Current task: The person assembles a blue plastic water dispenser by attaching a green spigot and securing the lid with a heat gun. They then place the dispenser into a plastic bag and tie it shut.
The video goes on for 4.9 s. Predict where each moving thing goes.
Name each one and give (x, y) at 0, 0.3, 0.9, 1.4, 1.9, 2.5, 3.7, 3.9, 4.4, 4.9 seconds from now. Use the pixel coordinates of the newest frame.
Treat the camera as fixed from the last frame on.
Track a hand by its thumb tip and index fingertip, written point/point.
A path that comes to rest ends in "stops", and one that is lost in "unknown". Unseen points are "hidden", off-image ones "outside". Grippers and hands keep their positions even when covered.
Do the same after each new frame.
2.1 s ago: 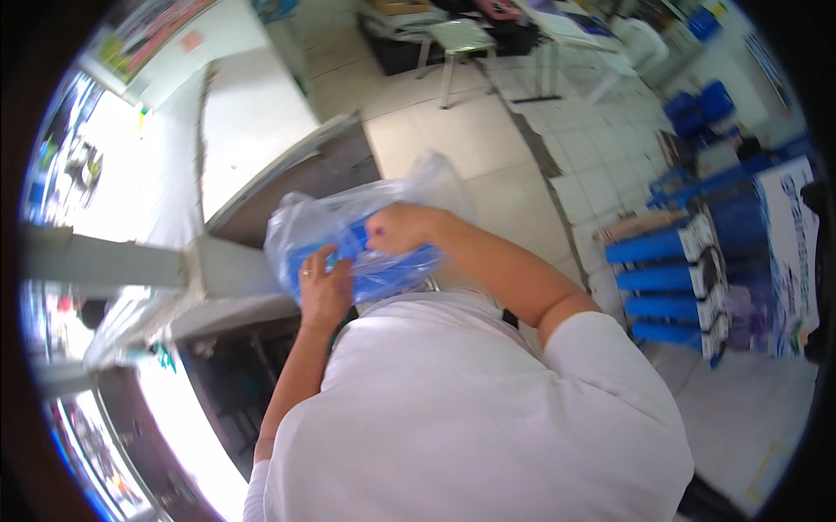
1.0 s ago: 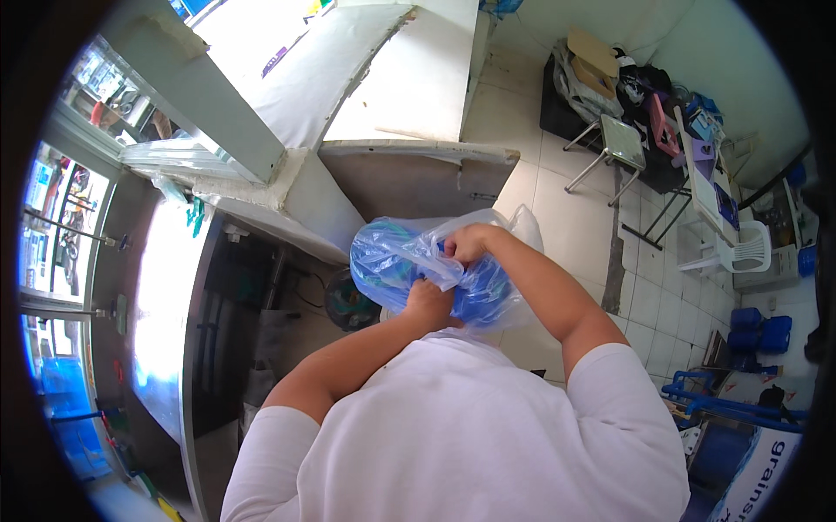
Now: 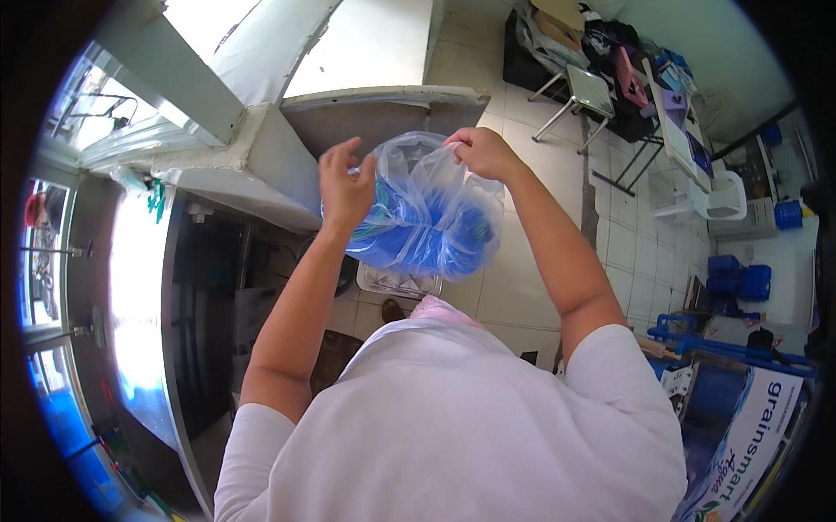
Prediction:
clear plastic bag: (421, 202) (411, 201) (425, 185) (410, 208) (410, 215) stops
left hand: (375, 159)/(363, 142) (432, 177)/(425, 169) (392, 165)/(405, 169) (378, 173)/(391, 175) (384, 164)/(394, 165) (437, 205)/(394, 161) (416, 187)/(397, 166) (410, 189)/(371, 169) (416, 188)/(382, 167) (421, 186)/(412, 196)
right hand: (453, 146)/(447, 149) (435, 156)/(427, 155) (468, 112)/(473, 115) (409, 146)/(408, 146) (403, 180)/(396, 177) (428, 185)/(423, 188) (424, 167)/(427, 179) (413, 165)/(419, 174) (405, 186)/(402, 192) (406, 170)/(409, 176)

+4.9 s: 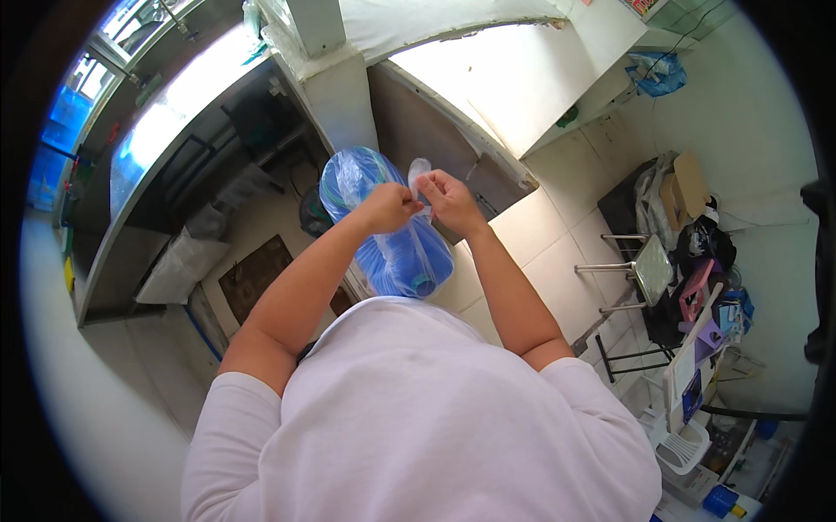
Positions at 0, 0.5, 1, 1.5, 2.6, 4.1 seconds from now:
blue plastic water dispenser: (385, 227) (385, 227) (385, 227) (385, 227) (385, 227) (367, 215)
clear plastic bag: (388, 224) (387, 224) (386, 224) (386, 221) (386, 222) (371, 211)
left hand: (421, 211)/(408, 212) (407, 211)/(404, 180) (401, 207)/(397, 192) (406, 236)/(401, 219) (396, 230)/(395, 229) (260, 229)/(261, 219)
right hand: (417, 187)/(419, 195) (413, 205)/(415, 208) (408, 215)/(407, 217) (414, 204)/(412, 208) (419, 218)/(418, 213) (379, 240)/(396, 249)

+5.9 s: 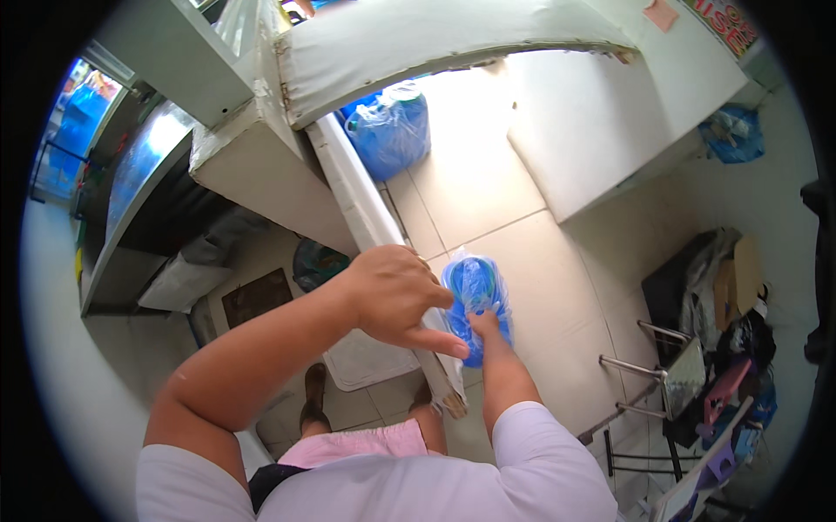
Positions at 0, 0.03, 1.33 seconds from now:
blue plastic water dispenser: (474, 303) (471, 296) (420, 206)
clear plastic bag: (475, 295) (472, 288) (422, 201)
wooden swing door: (381, 241) (381, 241) (396, 269)
left hand: (451, 353)/(433, 306) (454, 350)/(433, 305) (380, 337)/(374, 288)
right hand: (467, 316)/(483, 315) (463, 307)/(479, 305) (561, 370)/(562, 353)

